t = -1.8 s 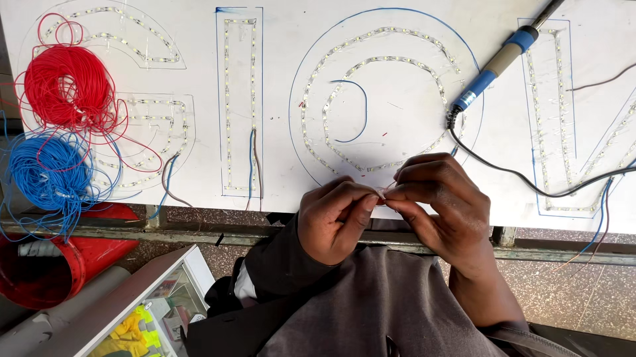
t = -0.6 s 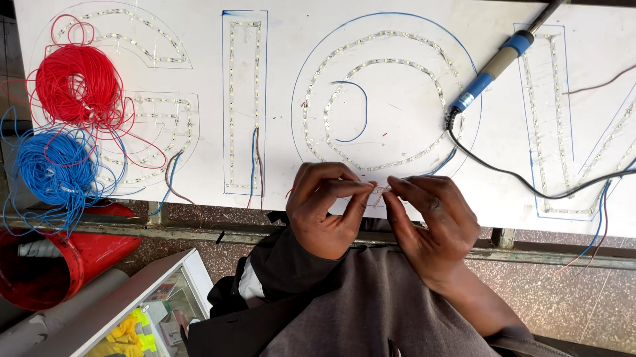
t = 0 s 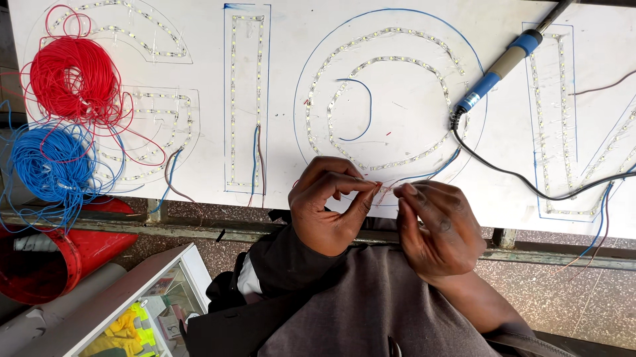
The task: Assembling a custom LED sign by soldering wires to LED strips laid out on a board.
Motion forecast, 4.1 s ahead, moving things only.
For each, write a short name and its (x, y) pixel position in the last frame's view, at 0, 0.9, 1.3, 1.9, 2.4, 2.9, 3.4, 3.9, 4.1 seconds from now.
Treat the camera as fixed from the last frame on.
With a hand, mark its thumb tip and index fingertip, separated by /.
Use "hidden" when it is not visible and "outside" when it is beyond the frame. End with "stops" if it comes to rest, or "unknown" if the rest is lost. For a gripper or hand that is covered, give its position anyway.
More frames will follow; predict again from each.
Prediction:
short red wire: (379, 184) (380, 186) (380, 188) (383, 189) (382, 188) (385, 189) (388, 191) (391, 201) (390, 199)
left hand: (375, 180)/(373, 185) (377, 182)/(375, 186) (378, 184)/(376, 187) (380, 186)/(378, 189) (380, 186)/(377, 188) (382, 188)/(381, 184) (379, 191)/(385, 192) (383, 200)/(387, 203) (382, 199)/(389, 199)
right hand: (400, 197)/(404, 191) (387, 188)/(388, 186) (388, 187)/(390, 187) (387, 189)/(396, 183) (389, 190)/(392, 190) (393, 189)/(394, 189) (399, 192)/(398, 190) (402, 206)/(400, 198) (400, 198)/(398, 194)

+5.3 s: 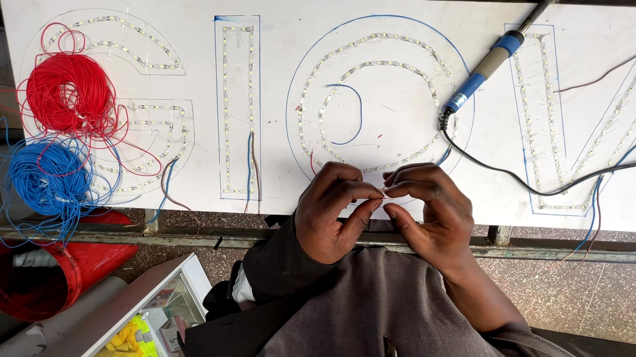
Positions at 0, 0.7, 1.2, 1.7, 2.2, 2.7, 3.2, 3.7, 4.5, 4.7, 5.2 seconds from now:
blue and grey soldering iron: (500, 54) (500, 54) (500, 54) (500, 54) (500, 54) (502, 45) outside outside outside outside outside
short red wire: (384, 195) (380, 204) (382, 211) (368, 217) (365, 278) (341, 285) (584, 353) outside outside outside hidden
left hand: (375, 195)/(381, 193) (372, 199)/(378, 199) (375, 207)/(383, 210) (384, 287)/(399, 293) (395, 237)/(406, 196) (343, 223)/(356, 222) (589, 302)/(591, 321) outside outside outside outside
right hand: (385, 204)/(393, 190) (386, 202)/(386, 198) (390, 217)/(386, 208) (382, 209)/(377, 203) (425, 234)/(422, 223) (475, 73)/(481, 63) outside outside outside outside outside

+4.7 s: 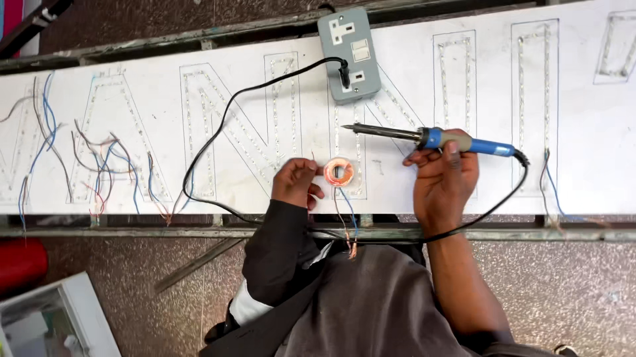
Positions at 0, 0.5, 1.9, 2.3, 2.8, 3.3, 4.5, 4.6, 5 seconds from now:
blue and grey soldering iron: (437, 139) (437, 121) (486, 122) (481, 124) (478, 123) (466, 124) (401, 136) (400, 136) (391, 137)
short red wire: (312, 159) hidden hidden hidden hidden (325, 144) (305, 155) stops
left hand: (312, 167)/(315, 168) (338, 152)/(335, 150) (342, 157)/(342, 157) (332, 147)/(337, 149) (353, 160)/(348, 159) (319, 149)/(322, 145) (306, 163)/(304, 160) (305, 164)/(303, 160) (307, 164)/(306, 165)
right hand: (453, 143)/(449, 135) (455, 121)/(450, 116) (502, 127)/(492, 126) (493, 129)/(491, 126) (491, 126)/(486, 123) (477, 129)/(479, 124) (408, 139)/(414, 130) (408, 139)/(412, 129) (399, 139)/(403, 127)

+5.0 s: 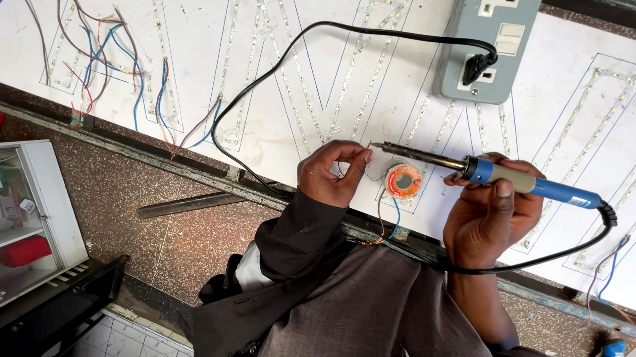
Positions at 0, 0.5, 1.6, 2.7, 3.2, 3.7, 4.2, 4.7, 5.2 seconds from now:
blue and grey soldering iron: (489, 173) (481, 175) (477, 171) (475, 169) (471, 167) (470, 166) (478, 168) stops
short red wire: (369, 147) (366, 148) (365, 147) (362, 143) (361, 142) (359, 142) (356, 142) (352, 143) (347, 175)
left hand: (366, 154)/(364, 155) (364, 154)/(362, 155) (364, 155)/(358, 153) (359, 150)/(359, 154) (359, 151)/(359, 153) (358, 149)/(359, 152) (353, 149)/(354, 142) (357, 150)/(351, 140) (350, 159)/(354, 149)
right hand: (501, 184)/(507, 166) (493, 185)/(500, 170) (491, 180)/(492, 172) (489, 179)/(491, 169) (485, 177)/(486, 165) (485, 175)/(482, 166) stops

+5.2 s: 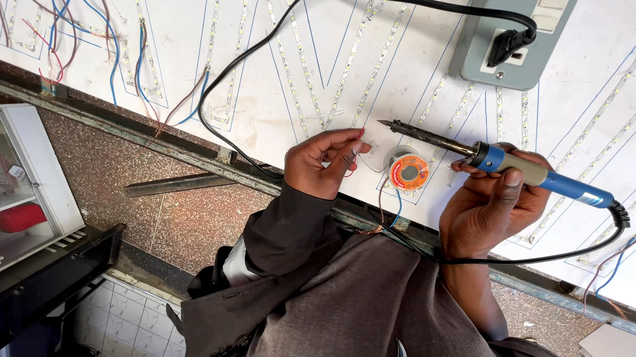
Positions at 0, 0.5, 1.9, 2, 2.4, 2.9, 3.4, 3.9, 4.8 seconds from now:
blue and grey soldering iron: (497, 161) (493, 162) (482, 162) (479, 162) (473, 162) (472, 157) (479, 148) (495, 149) (507, 156)
short red wire: (353, 164) (351, 173) (358, 184) (356, 185) (355, 184) (354, 180) (356, 180) (345, 183) (337, 166)
left hand: (356, 146)/(361, 134) (357, 155)/(357, 141) (363, 153)/(359, 149) (361, 152)/(355, 149) (357, 150)/(352, 147) (355, 148)/(350, 142) (355, 147)/(353, 141) (349, 161)/(344, 149) (331, 170)/(338, 150)
right hand: (513, 174)/(509, 161) (508, 175)/(509, 160) (494, 174)/(498, 158) (493, 177)/(497, 158) (487, 176)/(493, 156) (485, 170)/(491, 152) (493, 162)/(502, 141) (513, 163)/(519, 143) (522, 172)/(525, 152)

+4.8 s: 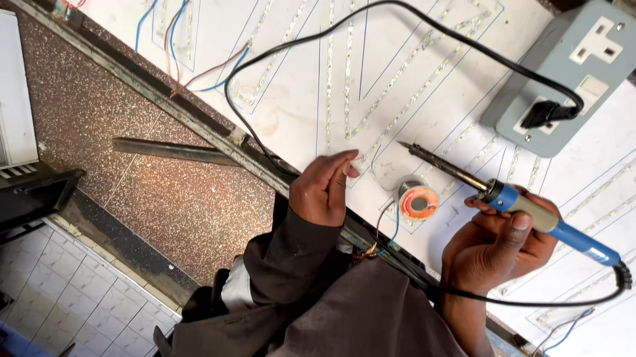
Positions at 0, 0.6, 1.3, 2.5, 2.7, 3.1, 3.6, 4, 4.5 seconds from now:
blue and grey soldering iron: (511, 201) (505, 203) (483, 198) (486, 200) stops
short red wire: (348, 169) (357, 149) (367, 152) (371, 154) stops
left hand: (341, 171)/(352, 153) (352, 152)/(350, 151) (362, 158)/(359, 161) (364, 163)/(361, 165) stops
right hand: (523, 220)/(526, 202) (518, 218)/(505, 209) (498, 208)/(501, 197) (497, 211)/(500, 199) (497, 212)/(496, 203) (498, 213)/(496, 204) (498, 212)/(494, 210) (502, 211)/(507, 207) (500, 218)/(507, 204)

